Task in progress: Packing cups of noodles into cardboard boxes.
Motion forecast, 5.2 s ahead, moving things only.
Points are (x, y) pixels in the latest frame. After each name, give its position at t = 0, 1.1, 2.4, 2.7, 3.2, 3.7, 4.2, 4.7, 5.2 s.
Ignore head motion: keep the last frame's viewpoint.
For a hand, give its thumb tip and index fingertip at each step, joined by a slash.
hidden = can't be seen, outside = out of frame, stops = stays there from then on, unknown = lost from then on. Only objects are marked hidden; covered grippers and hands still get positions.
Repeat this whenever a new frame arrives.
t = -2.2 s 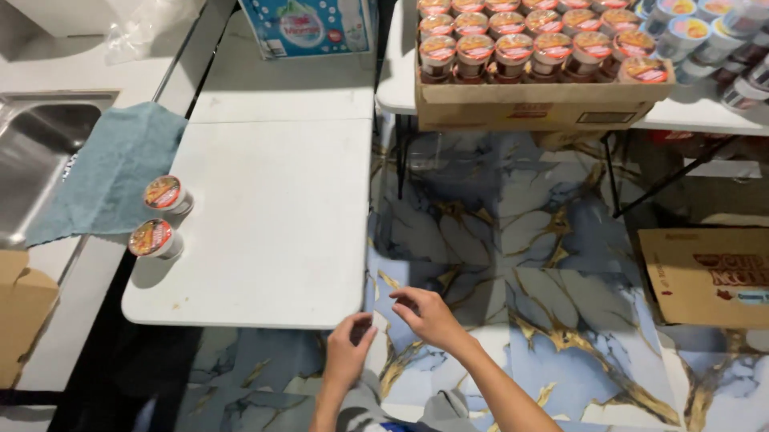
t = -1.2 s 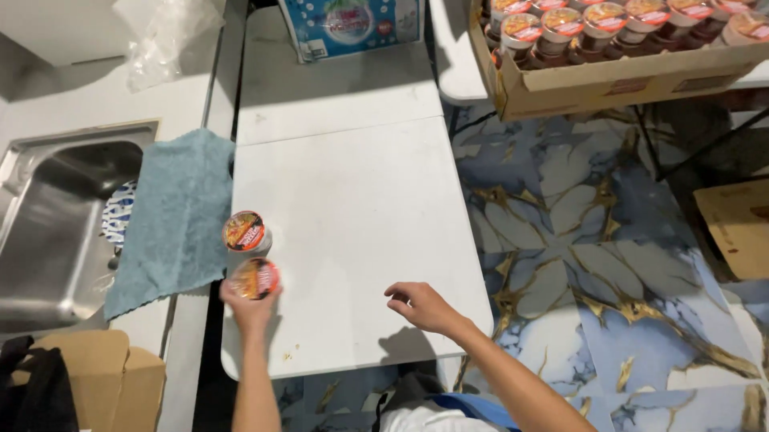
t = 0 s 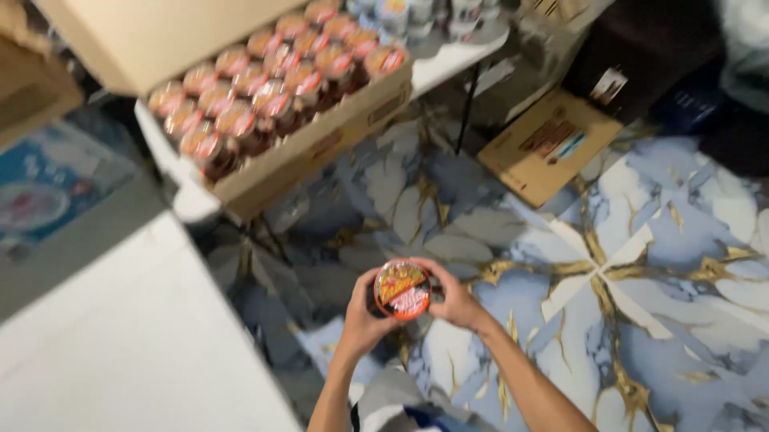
orange-rimmed noodle cup: (402, 290) (340, 60) (348, 83) stops
orange-rimmed noodle cup: outside outside outside outside outside outside outside outside (236, 374)
left hand: (410, 315)/(384, 267) (346, 81)/(317, 48) (301, 126)/(288, 113) (283, 251)/(275, 240) (256, 361)/(251, 353) outside outside outside (258, 400)/(218, 350)
right hand: (427, 302)/(413, 259) (355, 69)/(354, 30) (320, 115)/(318, 108) (292, 207)/(290, 202) (275, 318)/(273, 313) (184, 417)/(186, 410) outside outside (260, 389)/(253, 332)

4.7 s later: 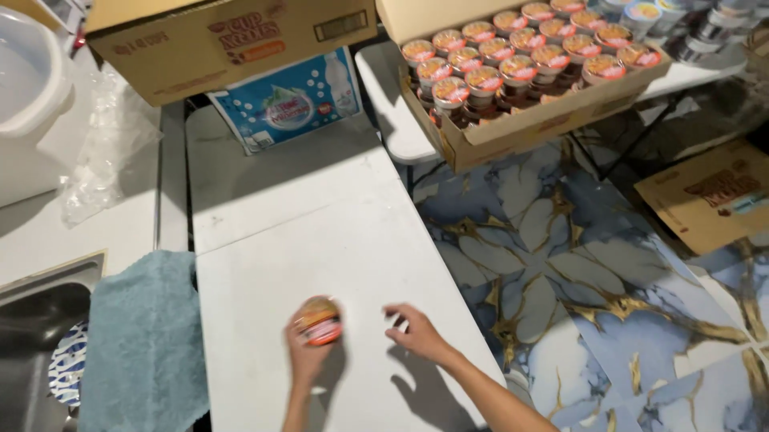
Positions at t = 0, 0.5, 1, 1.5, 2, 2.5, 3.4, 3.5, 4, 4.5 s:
orange-rimmed noodle cup: (318, 322) (510, 287) (649, 255) (623, 165) (574, 81) (553, 114) (551, 111) (552, 113) (552, 119) (553, 124)
left hand: (338, 334)/(309, 306) (538, 312)/(500, 260) (675, 274)/(649, 231) (658, 165)/(632, 130) (597, 64)/(581, 32) (585, 78)/(558, 65) (620, 62)/(597, 37) (627, 68)/(604, 42) (624, 68)/(601, 38) (412, 20)/(384, 19)
right hand: (386, 332)/(383, 318) (534, 305)/(528, 255) (708, 274)/(693, 220) (685, 160)/(682, 125) (615, 49)/(616, 34) (586, 68)/(582, 63) (641, 36)/(651, 21) (636, 37)/(644, 27) (631, 42)/(640, 29) outside

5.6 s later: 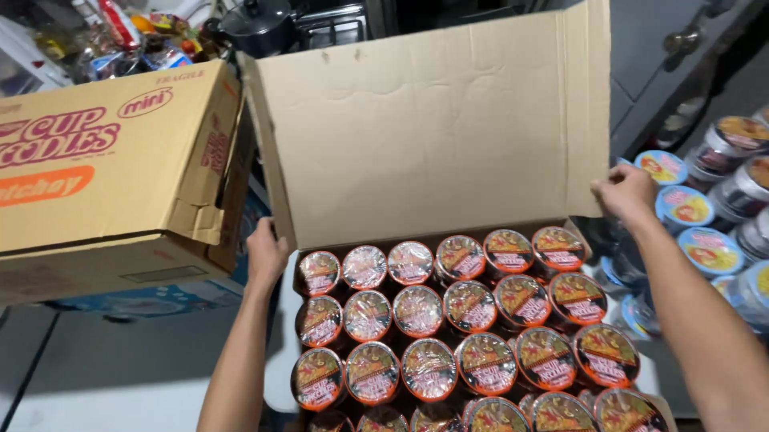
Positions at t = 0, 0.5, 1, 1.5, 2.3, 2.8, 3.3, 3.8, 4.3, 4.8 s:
Spicy Hot Beef cardboard box: (454, 330) (464, 350) (458, 354) (450, 346) (451, 345) (450, 347) (446, 353) (454, 342) (436, 364) (429, 383)
left hand: (281, 235)/(274, 219) (287, 301)/(280, 291) (291, 384)/(277, 339) (268, 372)/(271, 359) (283, 377)/(294, 369) (294, 389)/(293, 376) (285, 392)/(286, 382) (287, 352)/(312, 350) (264, 380)/(290, 376) (252, 400)/(282, 399)
right hand: (598, 183)/(608, 179) (614, 257)/(625, 246) (663, 338)/(661, 302) (666, 357)/(671, 334) (640, 335)/(629, 327) (658, 347)/(633, 343) (635, 378)/(647, 344) (632, 341)/(594, 341) (624, 361)/(584, 359) (633, 387)/(589, 385)

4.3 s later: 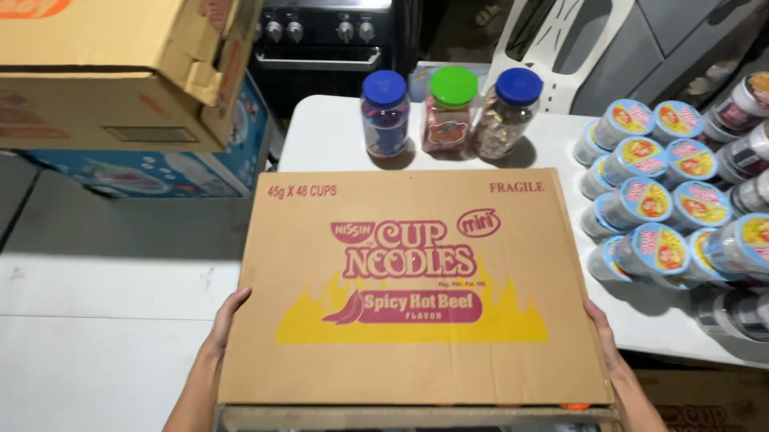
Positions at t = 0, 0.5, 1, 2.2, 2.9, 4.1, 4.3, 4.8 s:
Spicy Hot Beef cardboard box: (411, 290) (402, 304) (320, 304) (150, 423) stops
Creamy Seafood cardboard box: (703, 406) (703, 406) (703, 406) (703, 406) (703, 406) (704, 422) (710, 416) (711, 423)
left hand: (248, 290)/(273, 290) (236, 306)/(266, 309) (136, 314)/(154, 328) unknown
right hand: (588, 300)/(552, 298) (591, 322)/(552, 320) (493, 333)/(465, 340) (426, 339)/(431, 315) outside outside outside outside

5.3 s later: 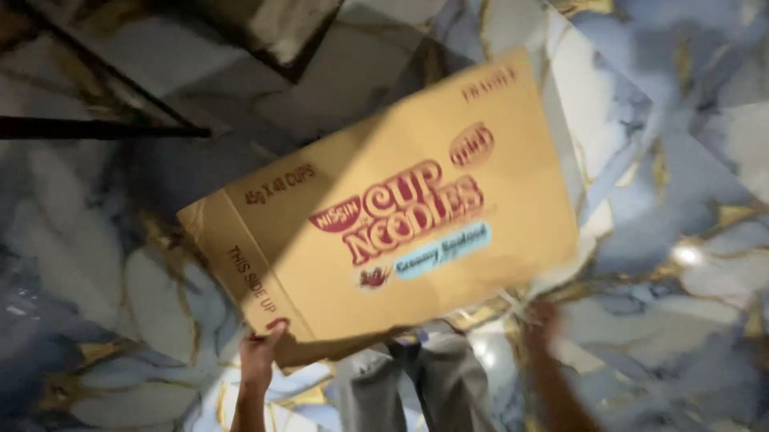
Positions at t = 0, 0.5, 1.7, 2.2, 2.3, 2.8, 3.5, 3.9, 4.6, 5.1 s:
Creamy Seafood cardboard box: (390, 216) (387, 282) outside hidden hidden hidden hidden hidden hidden outside
left hand: (278, 337)/(279, 334) (299, 371)/(309, 364) unknown
right hand: (527, 330)/(528, 311) (536, 276)/(528, 274) outside unknown

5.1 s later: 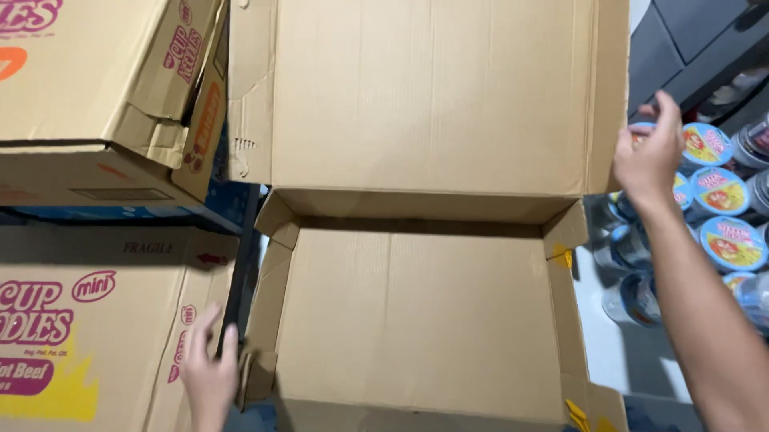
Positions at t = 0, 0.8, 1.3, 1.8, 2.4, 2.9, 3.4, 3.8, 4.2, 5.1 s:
Creamy Seafood cardboard box: (418, 288) (411, 302) (426, 283) (423, 298) (415, 317) (418, 304) (425, 296) (432, 292) (447, 292) (462, 251)
left hand: (234, 327)/(218, 307) (256, 331)/(252, 318) (272, 305)/(271, 293) (262, 302)/(257, 293) (260, 328)/(247, 310) (281, 365)/(259, 344) (272, 350)/(256, 334) (268, 347)/(257, 334) (277, 333)/(262, 321) (640, 327)/(654, 273)
right hand: (628, 136)/(658, 103) (588, 363)/(584, 342) (593, 334)/(590, 315) (587, 339)/(597, 320) (587, 362)/(598, 335) (604, 382)/(614, 371) (607, 376)/(617, 368) (617, 380)/(618, 367) (614, 369)/(622, 358) (671, 340)/(708, 316)

